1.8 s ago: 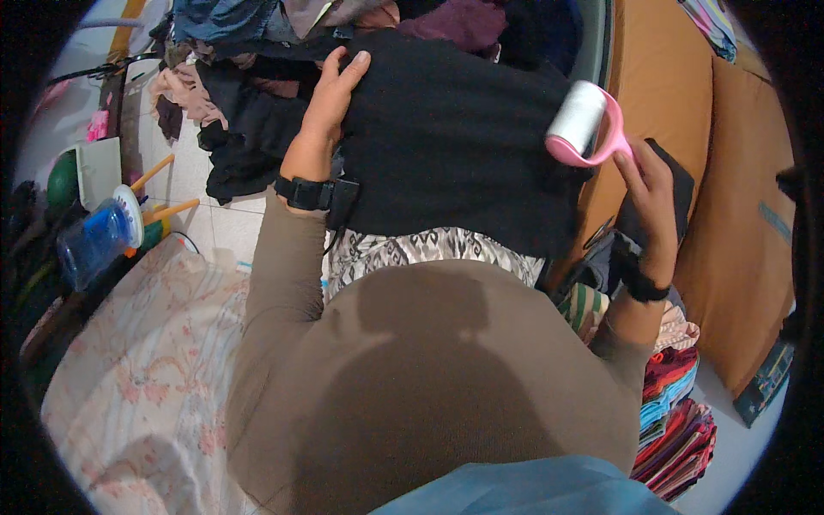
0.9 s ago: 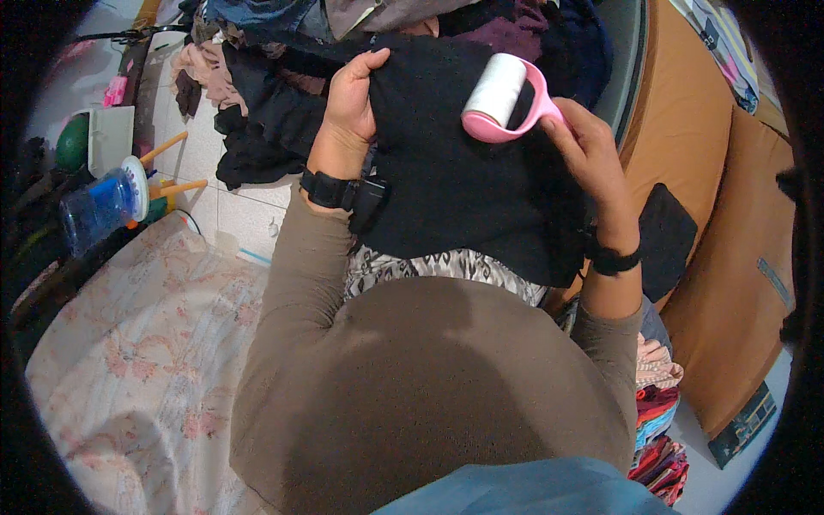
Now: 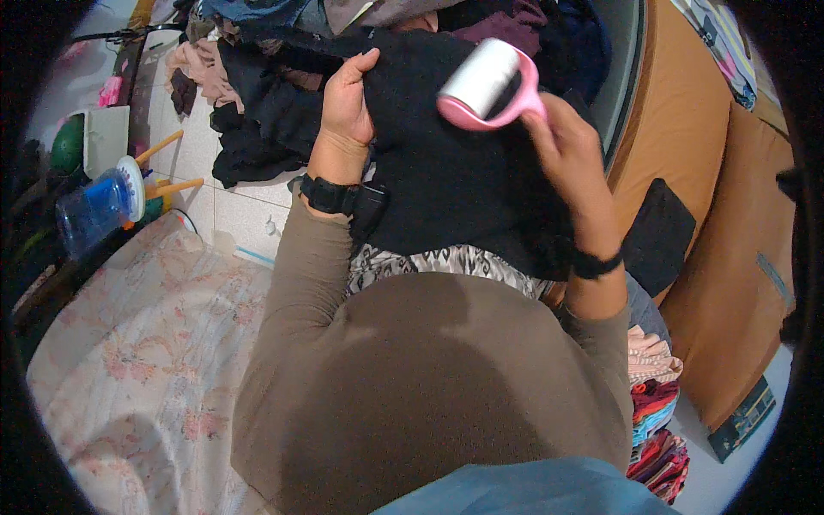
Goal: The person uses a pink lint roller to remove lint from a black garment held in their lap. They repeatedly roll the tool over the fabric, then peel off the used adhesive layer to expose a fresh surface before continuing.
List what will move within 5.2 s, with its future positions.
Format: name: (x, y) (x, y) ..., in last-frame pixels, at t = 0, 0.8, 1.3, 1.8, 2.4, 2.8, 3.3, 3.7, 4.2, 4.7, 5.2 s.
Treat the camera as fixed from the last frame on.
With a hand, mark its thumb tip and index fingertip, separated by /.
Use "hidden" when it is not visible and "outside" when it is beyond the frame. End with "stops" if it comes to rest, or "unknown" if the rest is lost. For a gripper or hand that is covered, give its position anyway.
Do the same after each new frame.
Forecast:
pink lint roller: (491, 88) (452, 74) (535, 129) (403, 104) (414, 113) (633, 121) (596, 108) (587, 100) (633, 146) (609, 167) (715, 142)
black garment with tan lining: (466, 154) (464, 155) (460, 157) (455, 165) (464, 164) (489, 174) (493, 166) (504, 188) (504, 184) (500, 170) (512, 149)
left hand: (364, 54)/(394, 46) (364, 59)/(389, 43) (354, 45)/(368, 33) (343, 51)/(355, 38) (317, 48)/(327, 31) (378, 79)/(378, 45) (379, 70)/(389, 51) (372, 164)/(366, 174) (380, 136)/(405, 86) (357, 179)/(388, 164) outside
right hand: (524, 115)/(530, 99) (489, 106)/(496, 93) (561, 164)/(564, 150) (443, 127)/(453, 108) (448, 142)/(463, 134) (614, 138)/(612, 136) (593, 130)/(589, 117) (588, 129)/(584, 109) (620, 173)/(618, 148) (599, 196)/(604, 170) (686, 154)/(689, 133)

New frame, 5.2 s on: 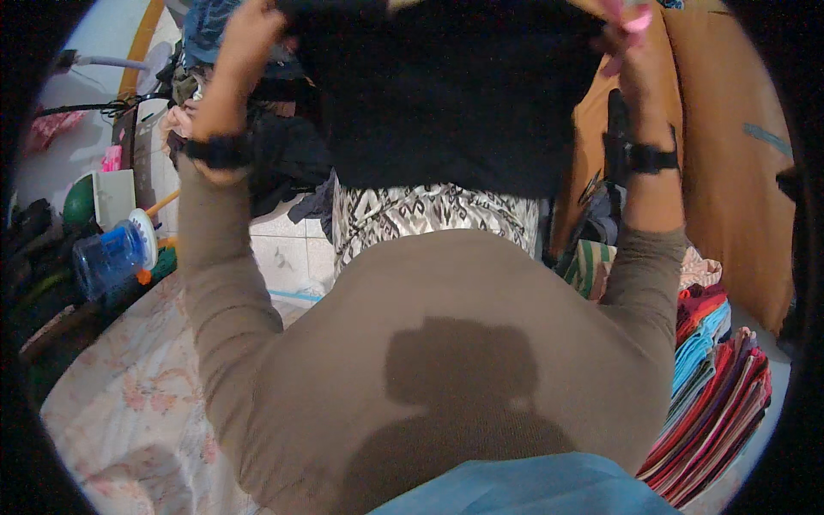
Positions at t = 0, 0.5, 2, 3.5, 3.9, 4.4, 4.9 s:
pink lint roller: (626, 18) hidden (484, 154) (508, 80) (498, 69) (558, 142) (544, 138)
black garment with tan lining: (444, 93) hidden (421, 116) (428, 98) (430, 102) (433, 110) (430, 103)
right hand: (605, 41)/(602, 25) (763, 127)/(758, 107) (514, 173)/(511, 153) (527, 82)/(534, 72) (526, 81)/(529, 73) (577, 166)/(582, 158) (552, 162)/(553, 162)

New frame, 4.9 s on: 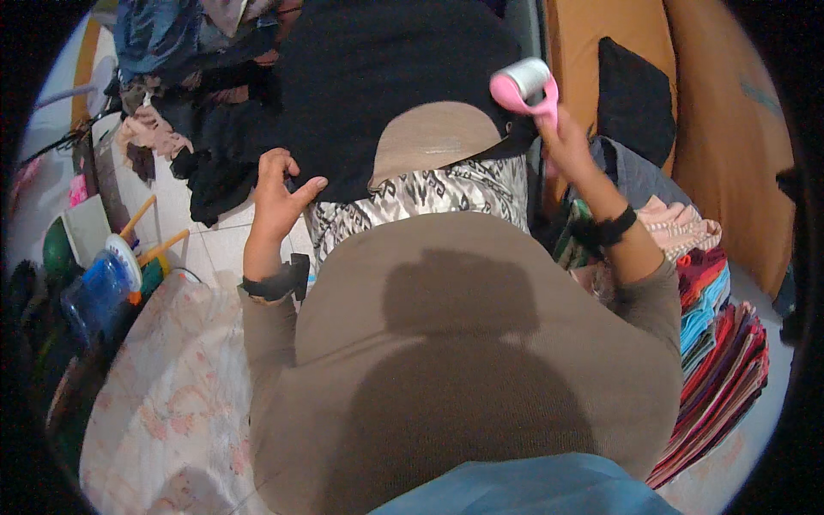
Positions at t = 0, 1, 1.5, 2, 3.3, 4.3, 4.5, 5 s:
pink lint roller: (527, 89) (524, 104) (528, 119) (500, 49) (545, 140) (348, 69) (304, 64) (443, 105)
black garment with tan lining: (393, 62) (397, 64) (397, 67) (394, 65) (393, 71) (385, 93) (380, 91) (394, 74)
left hand: (318, 181)/(293, 158) (323, 181)/(296, 175) (325, 185)/(297, 179) (327, 188)/(294, 181) (324, 188)/(291, 179) (307, 158)/(308, 163) (295, 144)/(318, 154) (294, 101)/(290, 90)
right hand: (538, 115)/(538, 114) (540, 132)/(549, 127) (541, 141)/(549, 130) (510, 78)/(522, 75) (566, 170)/(563, 158) (393, 97)/(398, 80) (349, 85)/(355, 69) (478, 141)/(476, 124)

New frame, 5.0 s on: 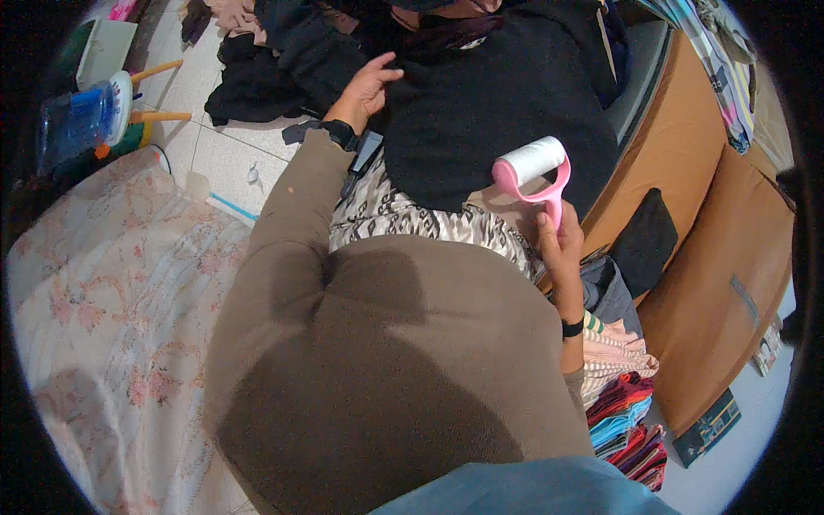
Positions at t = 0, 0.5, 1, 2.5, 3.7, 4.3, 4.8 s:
pink lint roller: (533, 170) (542, 161) (646, 180) (569, 148) (564, 165) (602, 204) (609, 203)
black garment with tan lining: (496, 109) (467, 98) (528, 94) (486, 116) (496, 120) stops
left hand: (400, 68)/(400, 55) (299, 47)/(295, 10) (481, 180)/(500, 175) (425, 51)/(433, 47) (419, 43)/(422, 46) (409, 44)/(409, 45) (403, 47)/(402, 46)
right hand: (543, 216)/(547, 200) (550, 204)/(547, 194) (632, 216)/(622, 203) (595, 192)/(601, 173) (581, 208)/(594, 191) (607, 247)/(615, 237) (608, 237)/(612, 229)

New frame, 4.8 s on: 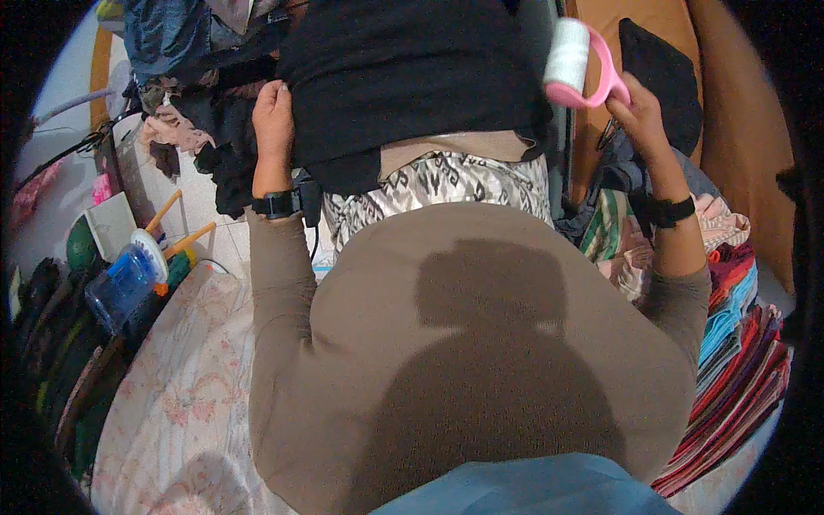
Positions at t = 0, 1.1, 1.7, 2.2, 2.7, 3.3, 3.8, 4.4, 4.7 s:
pink lint roller: (578, 67) (548, 40) outside outside (288, 99) (302, 90) (446, 86) (329, 91) (412, 85)
black garment with tan lining: (406, 71) (412, 62) (404, 52) (361, 75) (388, 58) (390, 59) (387, 67) stops
left hand: (284, 85)/(287, 83) (282, 86)/(281, 82) (369, 91)/(380, 56) (234, 125)/(270, 85) (263, 111)/(283, 90) stops
right hand: (604, 102)/(602, 91) (552, 77)/(547, 64) (538, 17)/(523, 3) (474, 45)/(465, 32) (328, 99)/(336, 82) (344, 93)/(350, 76) (486, 104)/(494, 91) (378, 99)/(384, 85) (457, 100)/(463, 85)

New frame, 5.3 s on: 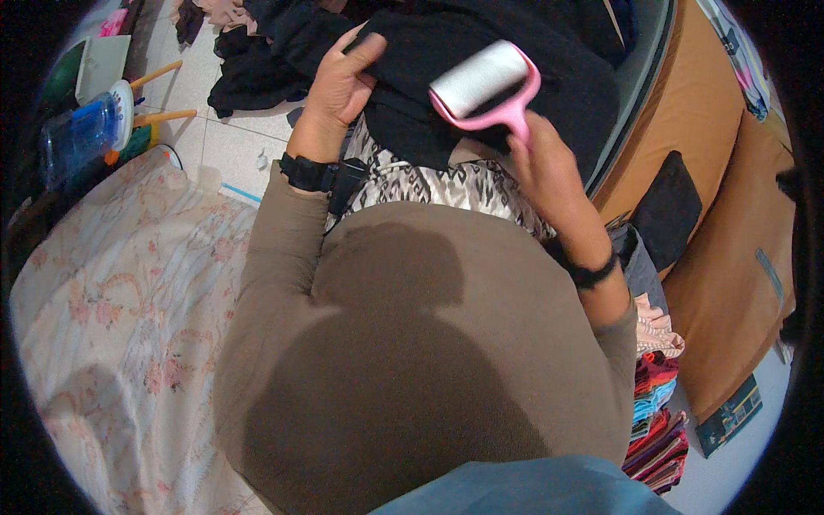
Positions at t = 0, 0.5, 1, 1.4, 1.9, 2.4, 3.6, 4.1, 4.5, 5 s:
pink lint roller: (487, 88) (467, 50) (469, 53) (531, 139) (533, 119) (485, 75) (534, 126) (617, 109) (597, 103) (542, 81)
black garment with tan lining: (487, 80) (488, 86) (486, 79) (483, 82) (487, 79) (488, 62) (486, 70) (512, 75) (502, 55) (476, 53)
left hand: (370, 39)/(378, 22) (398, 55)/(393, 25) (398, 55)/(390, 25) (393, 53)/(378, 23) (403, 54)/(390, 19) (387, 46)/(388, 33) (365, 31)/(360, 20) (451, 69)/(454, 49) (526, 127)/(520, 109) (367, 60)/(367, 16)
right hand: (509, 142)/(521, 117) (493, 106)/(504, 93) (492, 105)/(502, 91) (551, 182)/(560, 156) (549, 169)/(557, 145) (514, 118)/(521, 104) (557, 161)/(563, 148) (618, 150)/(616, 140) (598, 143)/(593, 136) (560, 130)/(568, 112)

